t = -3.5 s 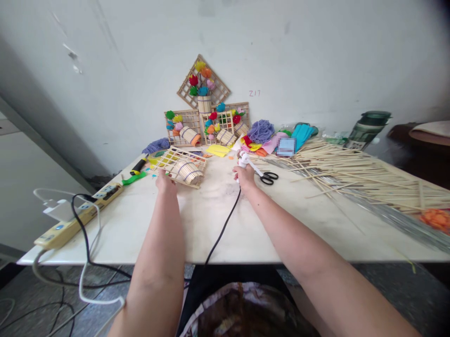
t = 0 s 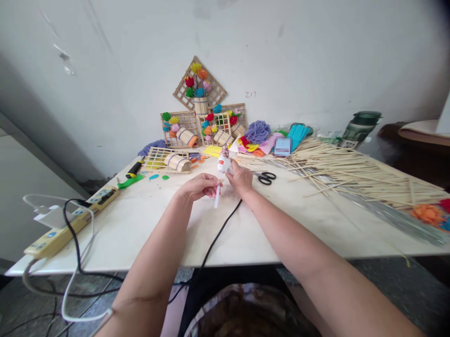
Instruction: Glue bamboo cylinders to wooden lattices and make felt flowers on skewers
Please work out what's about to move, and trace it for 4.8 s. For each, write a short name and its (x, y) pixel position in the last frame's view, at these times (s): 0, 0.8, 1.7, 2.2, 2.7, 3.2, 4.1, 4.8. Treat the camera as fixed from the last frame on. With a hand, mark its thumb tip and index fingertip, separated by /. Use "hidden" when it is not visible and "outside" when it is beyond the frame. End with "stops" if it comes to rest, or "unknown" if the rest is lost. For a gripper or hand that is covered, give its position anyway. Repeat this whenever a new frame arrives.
left hand: (224, 182)/(221, 187) (222, 181)/(222, 186) (226, 183)/(224, 189) (223, 177)/(225, 187) (217, 177)/(213, 174) (219, 176)/(215, 173) (221, 175)/(218, 171) (223, 178)/(222, 179)

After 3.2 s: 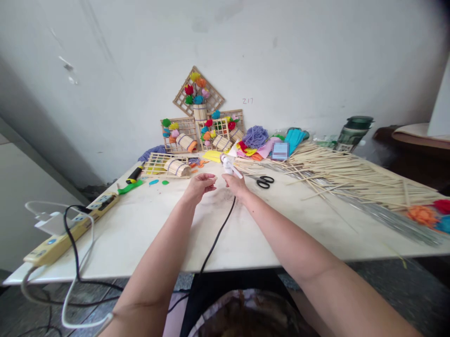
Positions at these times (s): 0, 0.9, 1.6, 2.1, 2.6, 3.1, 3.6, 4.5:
white hot glue gun: (227, 164) (224, 166) (224, 166) (206, 163) (177, 170) (147, 196) stops
left hand: (218, 180)/(214, 178) (221, 179)/(218, 175) (222, 182)/(221, 183) (208, 174)/(204, 178) (178, 179)/(171, 182) (150, 206)/(137, 207) (154, 194)/(143, 194) (218, 175)/(214, 172)

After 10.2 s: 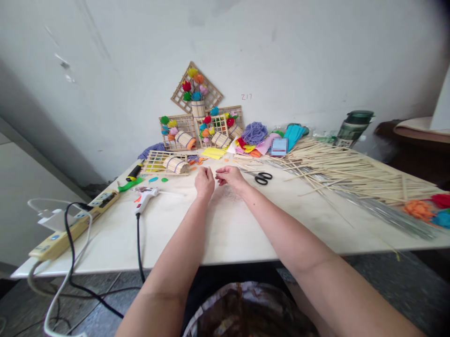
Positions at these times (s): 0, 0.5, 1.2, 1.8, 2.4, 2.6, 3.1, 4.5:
left hand: (208, 169)/(210, 173) (212, 167)/(210, 172) (215, 169)/(211, 174) (221, 175)/(217, 175) (215, 180)/(220, 181) (214, 181)/(218, 182) (213, 180)/(216, 182) (217, 171)/(219, 172)
right hand: (217, 175)/(216, 173) (218, 179)/(215, 181) (220, 179)/(215, 179) (222, 178)/(217, 177) (224, 179)/(220, 180) (224, 180)/(219, 181) (225, 181)/(221, 181) (219, 171)/(215, 165)

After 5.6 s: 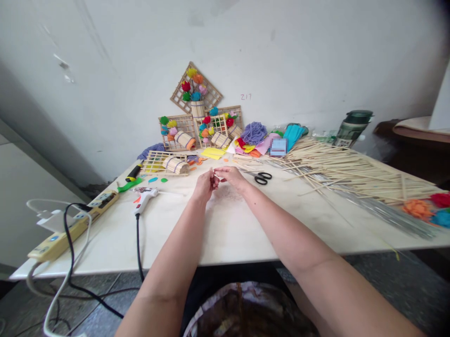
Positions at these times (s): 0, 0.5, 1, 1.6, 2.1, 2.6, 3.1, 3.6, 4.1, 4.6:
left hand: (214, 167)/(215, 177) (216, 169)/(216, 173) (216, 166)/(217, 177) (214, 170)/(222, 174) (213, 168)/(225, 174) (220, 170)/(227, 173) (221, 172)/(219, 180) (225, 177)/(225, 177) (218, 167)/(220, 176) (219, 173)/(213, 173)
right hand: (216, 173)/(213, 174) (216, 173)/(212, 173) (215, 173)/(217, 180) (215, 173)/(214, 174) (219, 171)/(218, 176) (220, 168)/(221, 174) (222, 165)/(224, 173) (216, 172)/(215, 175) (224, 165)/(226, 174) (218, 170)/(214, 170)

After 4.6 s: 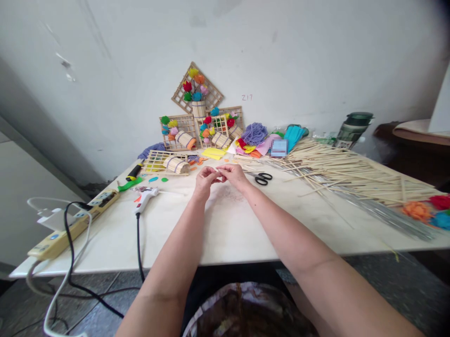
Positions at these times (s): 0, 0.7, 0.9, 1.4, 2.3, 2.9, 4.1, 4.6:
left hand: (220, 173)/(214, 173) (217, 175)/(216, 172) (217, 176)/(218, 173) (216, 176)/(217, 170) (210, 169)/(209, 163) (235, 187)/(229, 178) (250, 182)/(254, 187) (210, 170)/(212, 173)
right hand: (218, 170)/(215, 170) (216, 172)/(213, 172) (218, 170)/(217, 172) (219, 170)/(219, 172) (225, 165)/(225, 170) (246, 171)/(247, 168) (251, 171)/(250, 168) (211, 196)/(214, 185)

